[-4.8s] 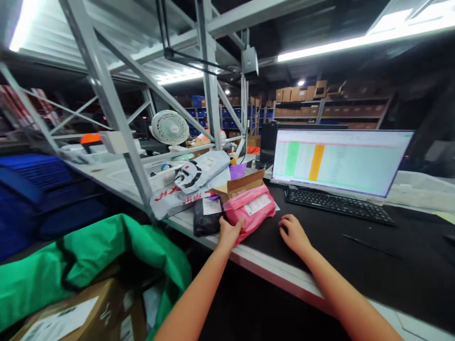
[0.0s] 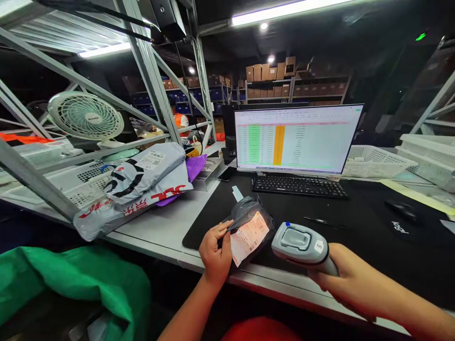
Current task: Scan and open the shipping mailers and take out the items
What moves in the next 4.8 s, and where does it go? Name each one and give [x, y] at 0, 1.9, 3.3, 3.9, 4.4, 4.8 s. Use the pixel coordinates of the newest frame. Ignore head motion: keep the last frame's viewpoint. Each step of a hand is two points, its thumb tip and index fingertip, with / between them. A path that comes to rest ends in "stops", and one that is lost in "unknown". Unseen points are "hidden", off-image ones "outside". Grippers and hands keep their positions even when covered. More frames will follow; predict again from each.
dark gray plastic mailer: [248, 230] [261, 215] [260, 217] [258, 224] [260, 233] [260, 236]
thin black utility knife: [323, 223] [323, 223] [330, 215] hidden hidden hidden
left hand: [228, 231]/[228, 232] [249, 222]/[251, 212] [254, 222]/[252, 219] [258, 230]/[263, 233] [242, 257]/[245, 262] [255, 267]/[247, 245]
right hand: [310, 275]/[316, 280] [386, 200]/[398, 194] [331, 215]/[325, 213] [255, 212]/[252, 209] [280, 198]/[273, 200] [266, 234]/[260, 208]

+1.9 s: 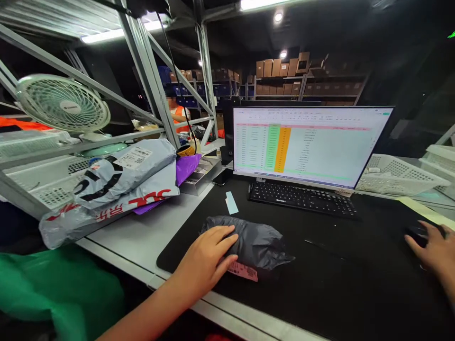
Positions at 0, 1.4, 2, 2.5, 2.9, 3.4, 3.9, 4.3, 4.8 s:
dark gray plastic mailer: [249, 244] [250, 249] [246, 257] [250, 266] [248, 274] [243, 286] [243, 265] [261, 260] [241, 245]
thin black utility knife: [323, 248] [338, 245] hidden hidden hidden hidden hidden hidden hidden
small taped cardboard box: hidden hidden hidden [256, 246] [252, 245] [254, 258] [248, 230] [278, 231] [297, 231]
left hand: [232, 253]/[237, 239] [239, 255]/[237, 251] [241, 272]/[249, 274] [214, 315]/[220, 315] [234, 322]/[228, 285] [222, 300]/[226, 258] [208, 261]/[212, 253] [226, 258]/[219, 257] [217, 237]/[215, 237]
right hand: [409, 228]/[424, 221] [339, 247]/[331, 240] [243, 236]/[242, 230] [277, 216]/[270, 216] [254, 270]/[251, 230] [264, 288]/[260, 231] [252, 246]/[246, 200] [292, 257]/[281, 209] [311, 236]/[303, 193]

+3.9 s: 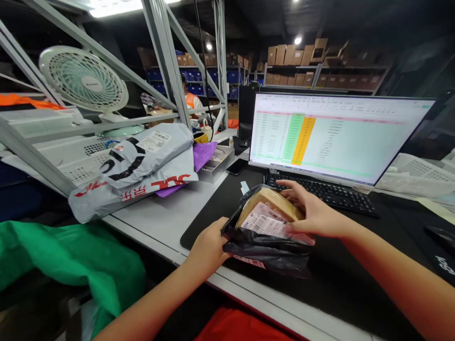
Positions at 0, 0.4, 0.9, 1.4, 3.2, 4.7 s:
dark gray plastic mailer: [267, 248] [285, 244] [262, 230] [231, 170] [259, 194] [259, 194]
small taped cardboard box: [270, 216] [300, 220] [318, 221] [308, 239] [317, 239] [305, 243]
left hand: [233, 242]/[238, 235] [251, 240]/[245, 238] [240, 221]/[237, 221] [224, 195]/[219, 191] [311, 233]/[305, 234] [317, 250]/[313, 253]
right hand: [283, 230]/[274, 186] [323, 243]/[310, 198] [342, 225]/[332, 183] [314, 246]/[305, 208] unknown

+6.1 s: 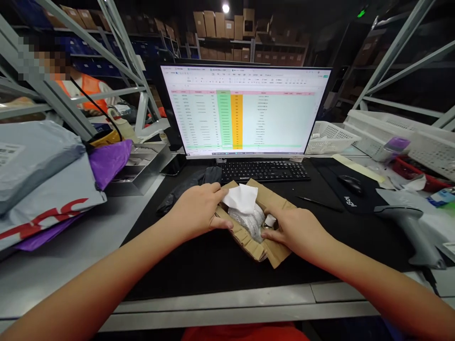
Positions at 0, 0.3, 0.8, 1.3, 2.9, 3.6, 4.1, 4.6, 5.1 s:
small taped cardboard box: [257, 223] [250, 221] [254, 219] [251, 213] hidden [168, 182] stops
bubble wrap pouch: [247, 220] [247, 220] [247, 206] [243, 205] [271, 206] [236, 213] [232, 212] [224, 211] [240, 227]
white round powder jar: hidden hidden hidden hidden [271, 205] [234, 213] [225, 216] [224, 214] [241, 229]
white round lid with lettering: hidden hidden hidden hidden [271, 203] [233, 211] [224, 215] [224, 214] hidden
left hand: [233, 223]/[228, 194] [227, 215]/[223, 199] [225, 198]/[220, 197] [221, 195]/[230, 198] unknown
right hand: [264, 232]/[269, 218] [251, 236]/[263, 222] [255, 221]/[249, 196] [245, 213]/[240, 196] [275, 201]/[271, 187] [256, 210]/[245, 199] [255, 202]/[256, 195] [243, 223]/[241, 208] [257, 221]/[247, 221]

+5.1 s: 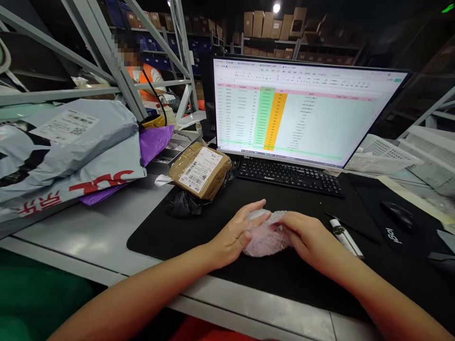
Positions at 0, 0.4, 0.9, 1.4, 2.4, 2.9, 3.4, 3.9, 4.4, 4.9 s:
bubble wrap pouch: [267, 234] [270, 236] [274, 240] [264, 225] [263, 250] [251, 255] stops
white round powder jar: [266, 236] [267, 237] [270, 240] [277, 234] [287, 210] [258, 237] [249, 244] [243, 219] [245, 226] [247, 225]
white round lid with lettering: hidden hidden hidden [279, 235] [288, 208] [264, 236] [255, 248] [292, 228] stops
round jar with blue label: hidden hidden hidden [257, 224] [261, 232] [263, 233] [266, 235] [268, 236] hidden hidden
left hand: [252, 237]/[268, 211] [260, 286]/[254, 198] [258, 265]/[253, 237] [241, 204]/[235, 216] [252, 225]/[252, 208] [246, 223]/[268, 221] [248, 209]/[270, 225] [228, 198]/[253, 202] [236, 204]/[262, 208] [237, 204]/[260, 209]
right hand: [283, 231]/[273, 228] [270, 248]/[260, 228] [274, 255]/[265, 219] [272, 245]/[267, 214] [291, 205]/[288, 203] [249, 261]/[268, 200] [265, 266]/[247, 254] [291, 236]/[287, 209] [241, 239]/[234, 235] [247, 229]/[240, 227]

